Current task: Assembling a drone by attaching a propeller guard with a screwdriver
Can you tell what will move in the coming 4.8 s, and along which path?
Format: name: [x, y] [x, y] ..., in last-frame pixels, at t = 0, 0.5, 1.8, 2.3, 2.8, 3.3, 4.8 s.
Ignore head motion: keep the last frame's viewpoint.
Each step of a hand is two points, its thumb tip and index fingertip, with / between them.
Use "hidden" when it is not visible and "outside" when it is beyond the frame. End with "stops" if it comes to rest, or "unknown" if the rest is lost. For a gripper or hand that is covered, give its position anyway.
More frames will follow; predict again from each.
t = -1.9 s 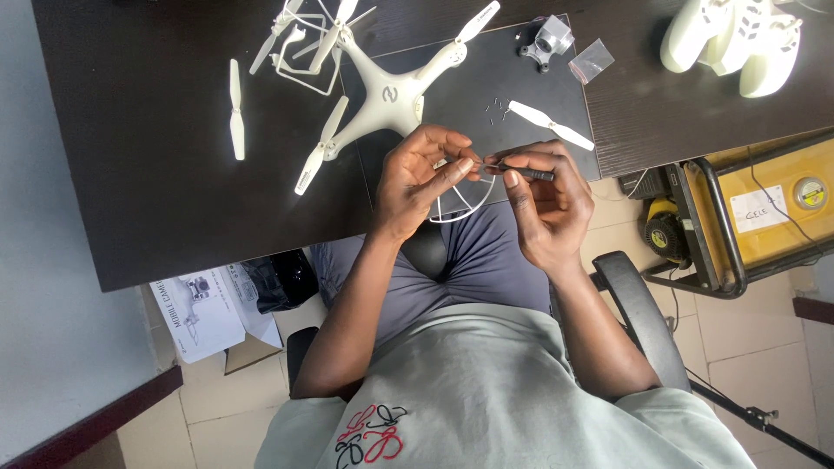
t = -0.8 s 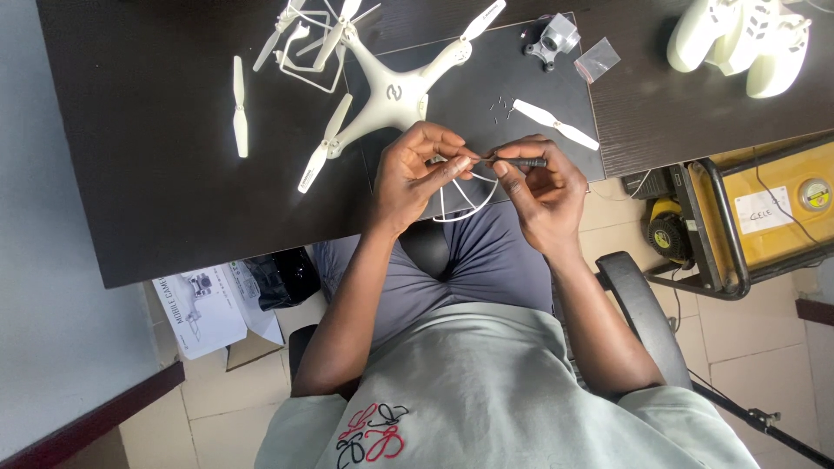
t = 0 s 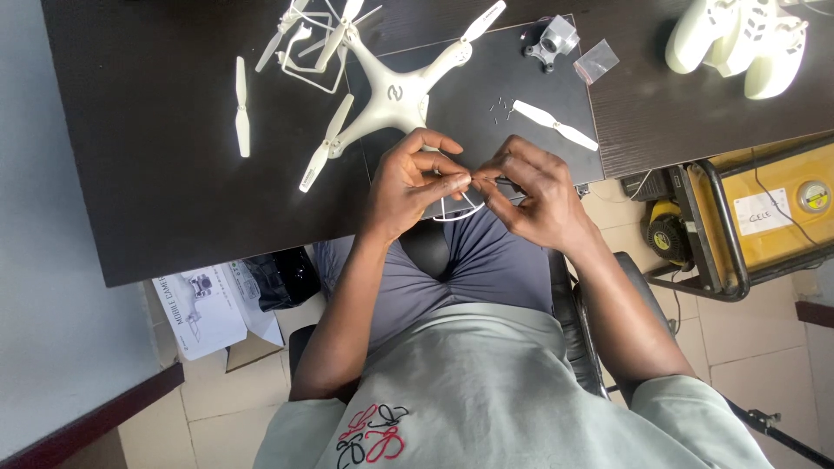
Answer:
small black screwdriver: [502, 181] [487, 184] [477, 174] hidden hidden hidden hidden
left hand: [465, 183]/[461, 151] [463, 191]/[459, 159] [424, 174]/[407, 152] [437, 178]/[434, 143] stops
right hand: [473, 178]/[475, 176] [470, 182]/[477, 188] [452, 168]/[463, 165] [441, 167]/[453, 166] [442, 169]/[455, 172] [442, 172]/[461, 174] [448, 176]/[460, 174]

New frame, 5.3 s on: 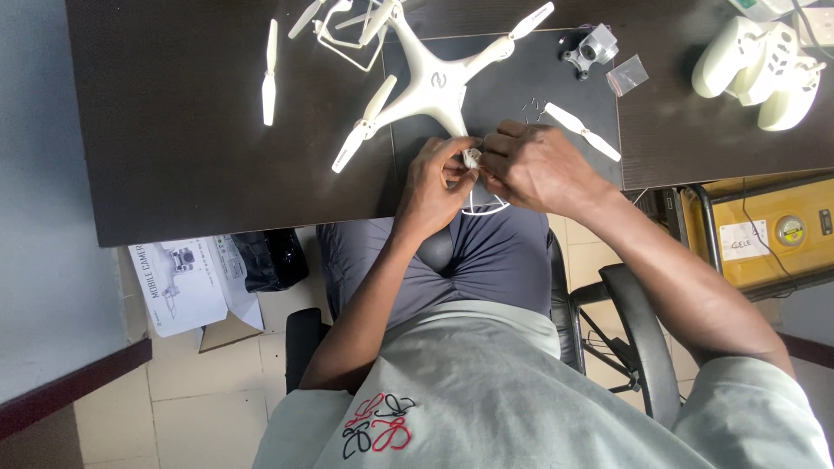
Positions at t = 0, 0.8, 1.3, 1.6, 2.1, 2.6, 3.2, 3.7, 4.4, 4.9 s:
small black screwdriver: hidden hidden hidden hidden hidden [514, 144] [535, 140] [554, 137] [521, 153] [514, 150]
right hand: [481, 168]/[501, 173] [486, 165]/[502, 182] [480, 167]/[505, 180] [481, 172]/[504, 176] [487, 167]/[503, 173] [512, 155]/[509, 150] [531, 150]/[530, 138] [556, 145]/[551, 136] [510, 157]/[506, 150] [502, 152]/[502, 149]

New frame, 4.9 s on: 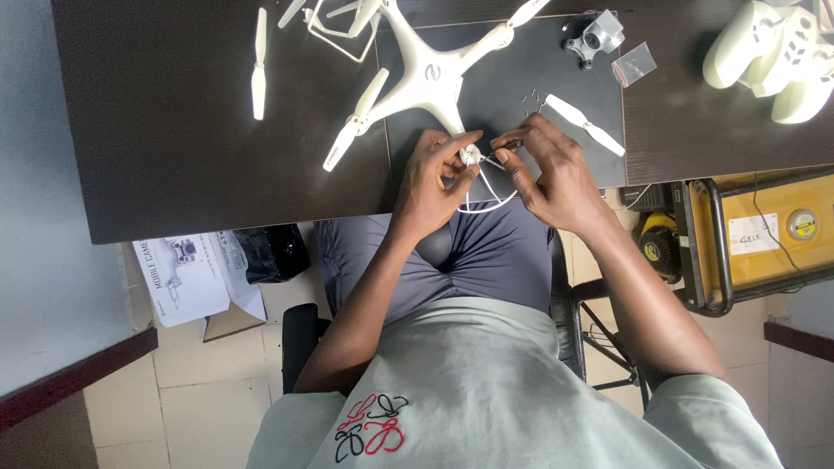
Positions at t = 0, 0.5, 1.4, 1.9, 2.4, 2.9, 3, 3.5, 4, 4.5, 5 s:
left hand: [472, 168]/[475, 132] [472, 169]/[475, 133] [471, 169]/[476, 132] [470, 173]/[476, 134] [471, 172]/[476, 134] [473, 171]/[474, 150] [482, 169]/[475, 156] [483, 166]/[473, 160] [483, 165]/[481, 156] [474, 173]/[474, 138] [471, 170]/[475, 135]
right hand: [497, 150]/[497, 146] [494, 152]/[495, 148] [483, 161]/[501, 162] [475, 158]/[505, 170] [476, 154]/[508, 166] [470, 150]/[519, 179] [471, 149]/[529, 181] [475, 152]/[530, 181] [495, 160]/[498, 157] [490, 160]/[499, 156] [490, 156]/[504, 153]

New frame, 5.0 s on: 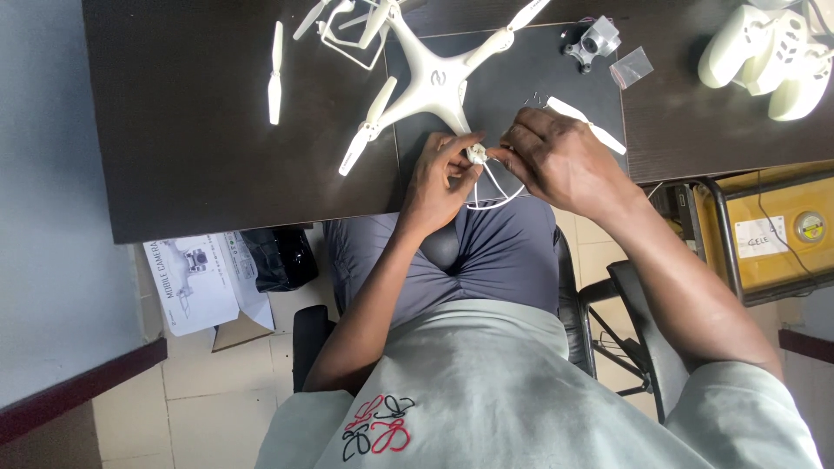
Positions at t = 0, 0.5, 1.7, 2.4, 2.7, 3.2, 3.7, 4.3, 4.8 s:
white quadcopter drone: [438, 79] [438, 82] [439, 82] [440, 77] [433, 82] [439, 75] [455, 42] [446, 34] [467, 25]
small black screwdriver: hidden hidden hidden hidden hidden hidden [516, 161] [523, 174] [536, 164]
left hand: [476, 166]/[480, 133] [474, 166]/[483, 135] [487, 165]/[493, 159] [492, 134]/[441, 120] [476, 131]/[438, 126] [461, 135]/[463, 126] [467, 138]/[455, 99] [467, 162]/[441, 99] [478, 153]/[454, 87]
right hand: [494, 148]/[508, 145] [491, 145]/[516, 153] [495, 173]/[503, 168] [504, 159]/[506, 155] [506, 159]/[508, 152] [504, 157]/[505, 155] [526, 163]/[522, 154] [540, 178]/[530, 172] [554, 170]/[557, 153]

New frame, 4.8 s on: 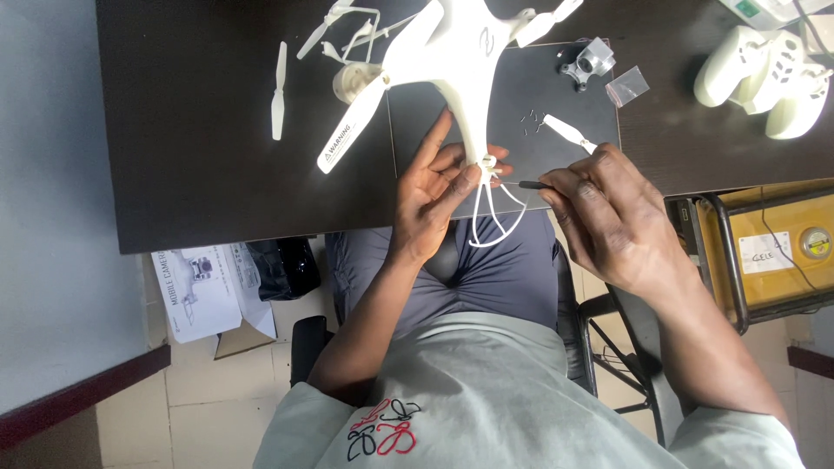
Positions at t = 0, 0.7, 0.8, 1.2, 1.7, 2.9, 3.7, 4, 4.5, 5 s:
white quadcopter drone: [463, 50] [468, 40] [462, 38] [456, 48] [457, 44] [433, 59] [430, 64] [436, 68] [442, 78] [440, 81]
white propeller guard: [495, 215] [501, 229] [500, 228] [494, 229] [489, 231] [494, 228] [498, 243] [500, 248] [512, 259] [499, 256]
small black screwdriver: [529, 185] [542, 199] [539, 200] [530, 197] [534, 198] [517, 193] [515, 213] [518, 211] [531, 223] [522, 221]
left hand: [473, 172]/[451, 107] [484, 178]/[495, 147] [481, 178]/[491, 145] [473, 181]/[478, 139] [470, 183]/[479, 143] [465, 184]/[470, 138] [468, 198]/[470, 156] [470, 207]/[472, 163] [484, 219]/[482, 180] [474, 217]/[472, 175]
right hand: [547, 190]/[550, 175] [543, 209]/[554, 189] [544, 210]/[567, 203] [533, 207]/[552, 201] [535, 211]/[550, 194] [526, 206]/[530, 182] [521, 217]/[562, 223] [533, 212]/[562, 214] [550, 235]/[557, 213] [526, 232]/[568, 230]

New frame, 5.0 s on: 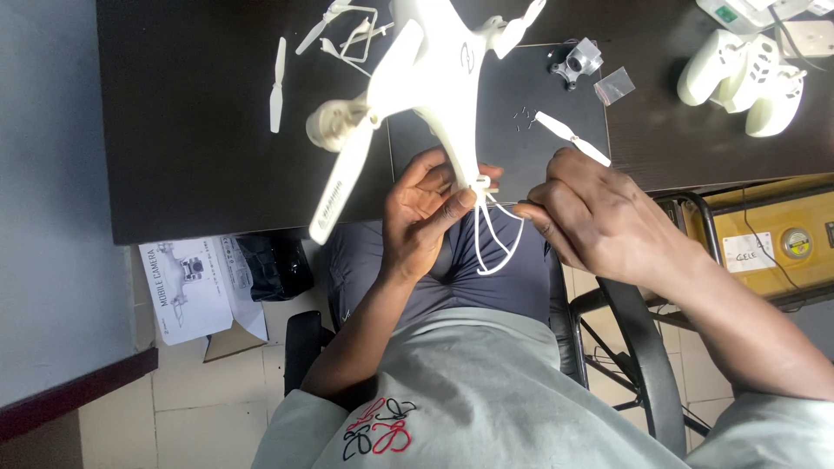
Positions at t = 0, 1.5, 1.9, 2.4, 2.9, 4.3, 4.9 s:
small black screwdriver: [517, 203] [533, 203] [523, 206] [520, 205] [536, 212] [539, 212] [528, 211]
right hand: [520, 214]/[561, 212] [532, 218]/[567, 207] [540, 218]/[548, 205] [527, 220]/[549, 215] [540, 221]/[567, 216] stops

